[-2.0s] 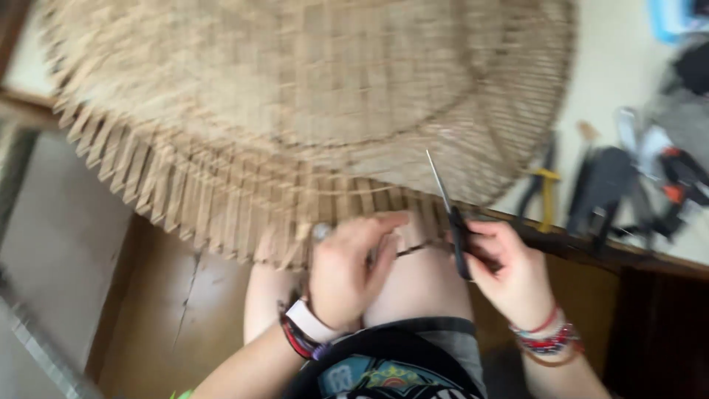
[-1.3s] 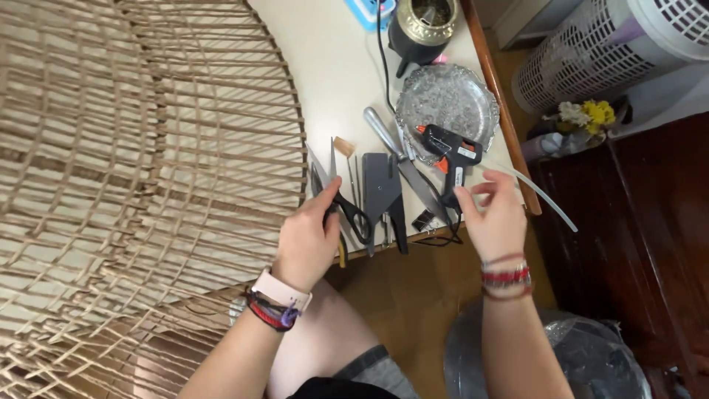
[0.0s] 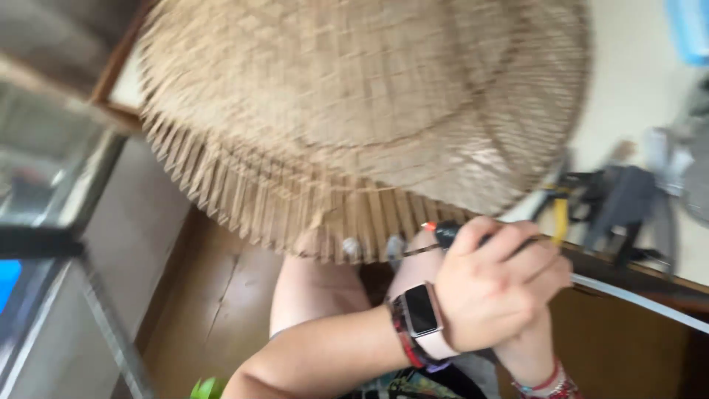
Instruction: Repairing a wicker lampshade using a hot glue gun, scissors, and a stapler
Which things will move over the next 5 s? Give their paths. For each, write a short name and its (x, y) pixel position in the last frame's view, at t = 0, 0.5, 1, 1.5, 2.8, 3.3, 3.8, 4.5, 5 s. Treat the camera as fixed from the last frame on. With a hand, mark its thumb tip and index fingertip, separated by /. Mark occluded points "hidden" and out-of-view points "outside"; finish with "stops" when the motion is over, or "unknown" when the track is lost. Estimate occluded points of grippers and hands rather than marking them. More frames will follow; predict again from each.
black and orange hot glue gun: (471, 237) (439, 262) (399, 257) (367, 244) (365, 244) (366, 238) (364, 239) (361, 235) (366, 242)
left hand: (473, 237)/(516, 243) (325, 262)/(309, 236) (305, 259)/(307, 239) (306, 256)/(313, 237) (304, 256)/(312, 236) stops
right hand: (469, 374)/(479, 339) (422, 286)/(422, 283) (383, 278)/(377, 270) (362, 266)/(359, 265) (361, 259)/(372, 275) (361, 253)/(374, 271) (358, 258)/(356, 262) (356, 252)/(370, 274) (360, 260)/(363, 268)

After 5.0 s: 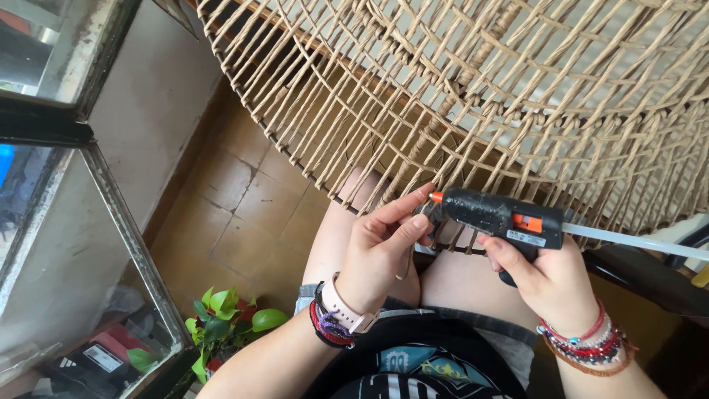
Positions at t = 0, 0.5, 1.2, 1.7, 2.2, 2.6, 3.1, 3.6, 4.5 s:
black and orange hot glue gun: (507, 221) (508, 217) (505, 221) (497, 227) (499, 224) (498, 229) (615, 246) outside outside
left hand: (424, 222)/(428, 188) (423, 223)/(427, 190) (424, 222)/(428, 188) (424, 223)/(427, 187) (425, 223)/(428, 187) (426, 224)/(427, 188) (440, 233)/(433, 193) outside outside
right hand: (491, 240)/(485, 247) (490, 236)/(497, 251) (491, 241)/(489, 234) (488, 249)/(487, 231) (490, 247)/(491, 228) (487, 251)/(489, 229) (581, 264)/(554, 260) outside (688, 336)/(672, 310)

